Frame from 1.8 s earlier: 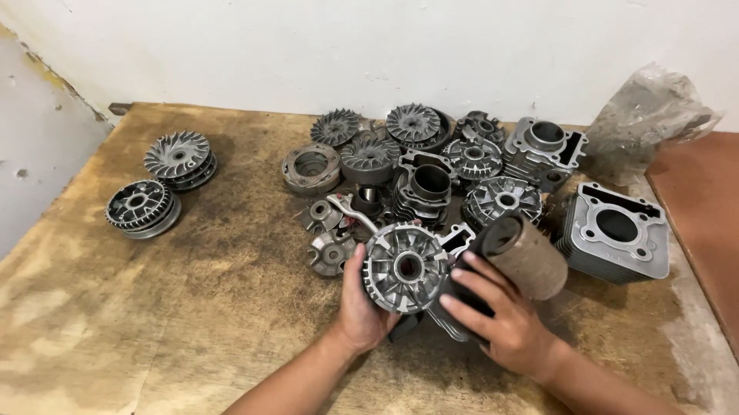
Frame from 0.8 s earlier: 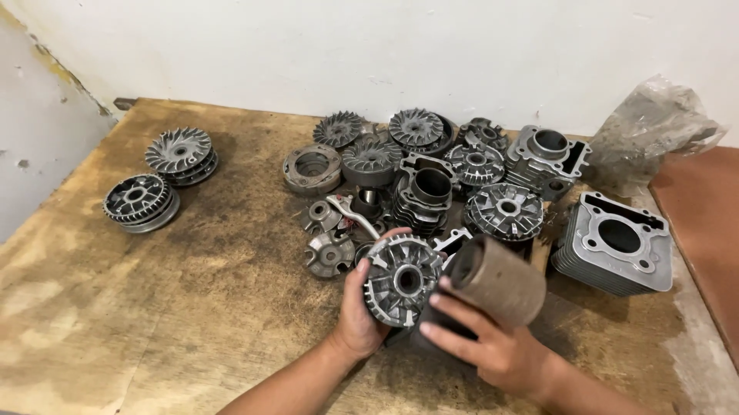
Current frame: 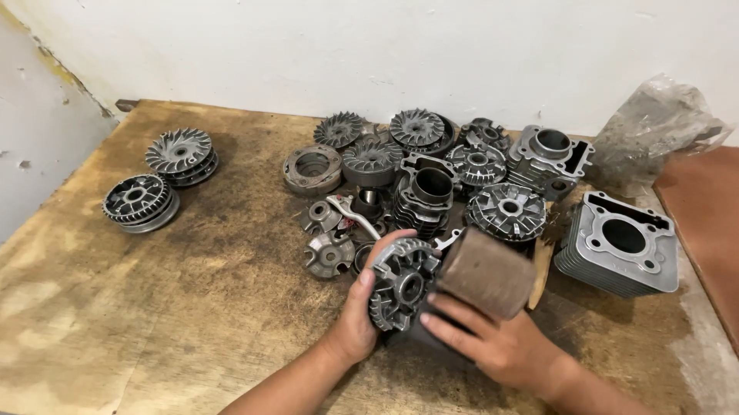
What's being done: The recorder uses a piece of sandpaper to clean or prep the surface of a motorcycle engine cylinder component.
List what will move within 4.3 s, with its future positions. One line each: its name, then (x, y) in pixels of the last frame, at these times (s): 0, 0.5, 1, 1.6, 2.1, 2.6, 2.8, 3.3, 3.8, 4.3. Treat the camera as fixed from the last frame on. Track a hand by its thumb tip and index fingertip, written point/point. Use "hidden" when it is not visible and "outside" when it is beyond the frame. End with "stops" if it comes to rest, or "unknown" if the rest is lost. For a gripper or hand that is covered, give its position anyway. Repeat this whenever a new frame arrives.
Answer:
rolled brown sandpaper: (476, 288) (479, 289) (469, 290) (492, 280) (480, 279) (481, 284) (525, 271) (503, 280) (520, 276) (507, 283)
left hand: (377, 269)/(418, 232) (381, 277)/(421, 236) (383, 277)/(421, 234) (379, 277)/(418, 232) (389, 285)/(423, 238) (377, 273)/(420, 231) (350, 258)/(404, 221) (355, 256)/(408, 245) (356, 255)/(412, 241) (365, 261)/(411, 249)
right hand: (444, 334)/(422, 320) (464, 335)/(427, 319) (449, 344)/(423, 321) (462, 332)/(435, 312) (452, 335)/(426, 312) (451, 328)/(429, 316) (482, 314)/(457, 301) (455, 336)/(434, 320) (460, 318)/(455, 311) (451, 323)/(433, 321)

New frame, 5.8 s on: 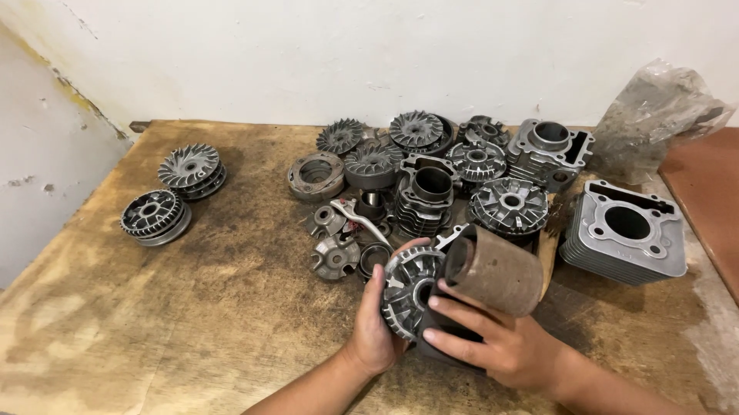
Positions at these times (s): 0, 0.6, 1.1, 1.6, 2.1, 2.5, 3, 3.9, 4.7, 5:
ribbed silver variator pulley: (413, 292) (414, 296) (418, 299) (420, 301) (419, 299) stops
rolled brown sandpaper: (480, 290) (472, 304) (487, 287) (479, 293) (475, 299) (484, 294) (483, 311) (490, 291) (493, 285) (480, 306)
left hand: (380, 265)/(427, 240) (397, 286)/(434, 244) (404, 300)/(428, 244) (413, 312)/(433, 247) (399, 305)/(437, 244) (412, 308)/(440, 246) (415, 315)/(435, 242) (418, 311)/(444, 245) (411, 312)/(436, 242) (408, 310)/(433, 239)
right hand: (449, 349)/(425, 336) (459, 370)/(423, 355) (471, 351)/(431, 331) (454, 358)/(431, 339) (460, 378)/(430, 351) (457, 359)/(431, 343) (442, 381)/(427, 356) (450, 345)/(435, 331) (473, 342)/(438, 324) (453, 378)/(430, 353)

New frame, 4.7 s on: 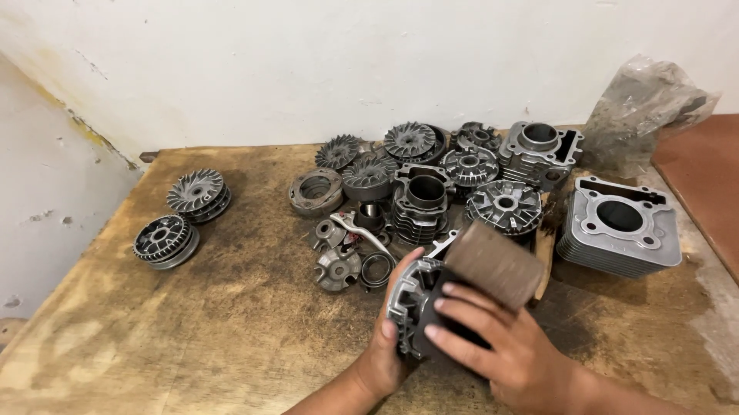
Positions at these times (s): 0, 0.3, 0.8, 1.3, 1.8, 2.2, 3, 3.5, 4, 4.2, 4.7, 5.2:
rolled brown sandpaper: (483, 287) (470, 310) (467, 320) (474, 296) (485, 281) (486, 275) (489, 289) (472, 311) (476, 308) (489, 288) (473, 315) (476, 313)
left hand: (395, 319)/(422, 249) (393, 317)/(419, 247) (390, 322)/(420, 249) (393, 320)/(417, 247) (390, 315)/(422, 248) (394, 315)/(418, 247) (402, 323)/(426, 250) (397, 319)/(425, 251) (403, 319)/(426, 249) (410, 320)/(426, 254) (401, 322)/(425, 255) (402, 324)/(425, 251)
right hand: (468, 345)/(430, 329) (448, 382)/(423, 358) (444, 389)/(416, 372) (465, 344)/(424, 335) (478, 337)/(428, 323) (454, 335)/(433, 316) (446, 355)/(428, 337) (444, 383)/(420, 363) (444, 374)/(421, 352) (455, 350)/(428, 334) (444, 387)/(418, 370) (440, 371)/(422, 362)

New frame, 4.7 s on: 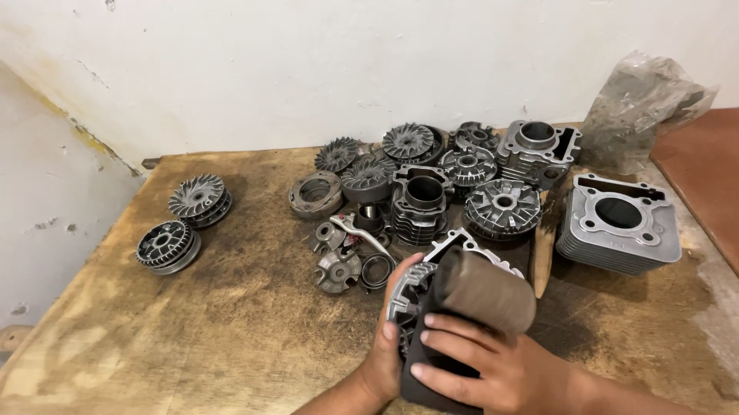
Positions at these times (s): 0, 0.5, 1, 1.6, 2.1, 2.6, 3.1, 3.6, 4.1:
rolled brown sandpaper: (471, 315) (475, 313) (486, 289) (473, 312) (477, 313) (489, 289) (485, 295) (471, 317) (471, 316)
left hand: (398, 323)/(422, 255) (398, 325)/(422, 252) (401, 319)/(421, 249) (395, 318)/(417, 254) (399, 324)/(424, 256) (397, 322)/(421, 252) (394, 323)/(421, 252) (384, 319)/(412, 250) (370, 308)/(396, 243)
right hand: (443, 388)/(417, 371) (440, 372)/(421, 363) (456, 338)/(427, 328) (449, 382)/(420, 367) (445, 379)/(424, 368) (464, 338)/(427, 326) (446, 365)/(424, 345) (436, 390)/(416, 374) (432, 376)/(415, 369)

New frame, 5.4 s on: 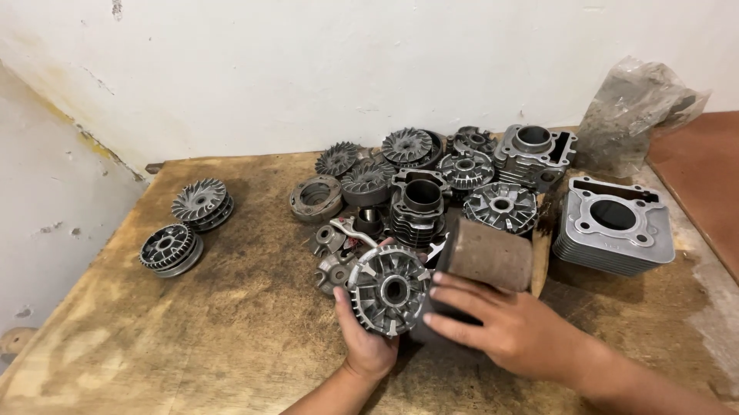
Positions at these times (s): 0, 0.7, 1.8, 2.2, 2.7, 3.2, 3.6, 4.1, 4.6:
ribbed silver variator pulley: (390, 292) (395, 288) (409, 301) (414, 311) (412, 314) (410, 319) (431, 300) (404, 327) (400, 308)
rolled brown sandpaper: (478, 274) (478, 276) (476, 283) (485, 278) (478, 292) (465, 343) (457, 357) (461, 339) (456, 315)
left hand: (343, 286)/(382, 248) (338, 275)/(393, 253) (361, 275)/(423, 268) (371, 284)/(436, 271) (375, 294)/(437, 289) (381, 308)/(456, 279) (393, 314)/(454, 276) (389, 315)/(453, 279) (371, 298)/(424, 264)
right hand: (462, 317)/(426, 315) (469, 325)/(429, 315) (449, 322)/(425, 320) (458, 315)/(427, 310) (432, 336)/(414, 344) (440, 388)/(412, 389) (423, 414)/(408, 381) (438, 379)/(412, 382) (430, 379)/(408, 370)

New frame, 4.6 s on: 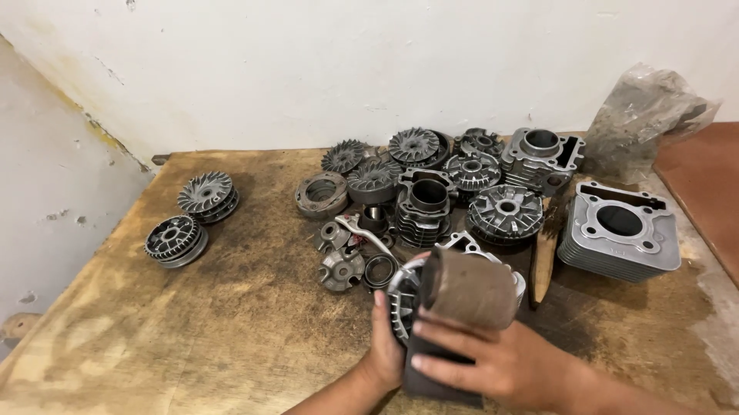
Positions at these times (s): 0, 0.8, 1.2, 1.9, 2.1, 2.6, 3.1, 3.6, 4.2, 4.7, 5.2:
ribbed silver variator pulley: (406, 303) (402, 290) (400, 283) (400, 286) (405, 288) (403, 286) (398, 283) (407, 285) (409, 293) (414, 297) (414, 303)
rolled brown sandpaper: (462, 311) (457, 311) (454, 312) (451, 316) (469, 281) (467, 277) (460, 284) (469, 280) (471, 284) (477, 280) (483, 269)
left hand: (378, 292)/(431, 261) (360, 285)/(414, 263) (361, 277)/(414, 266) (356, 279)/(401, 241) (360, 280)/(408, 243) (364, 275)/(405, 238) (351, 272)/(395, 239) (363, 273)/(405, 258) (366, 271)/(414, 261) (371, 260)/(433, 259) (373, 257)/(438, 273)
right hand: (434, 374)/(414, 364) (444, 372)/(422, 357) (454, 367)/(424, 352) (448, 376)/(420, 362) (459, 341)/(432, 324) (460, 325)/(435, 324) (466, 345)/(436, 329) (463, 315)/(439, 312) (459, 339)/(439, 331) (475, 336)/(448, 326) (477, 309)/(447, 309)

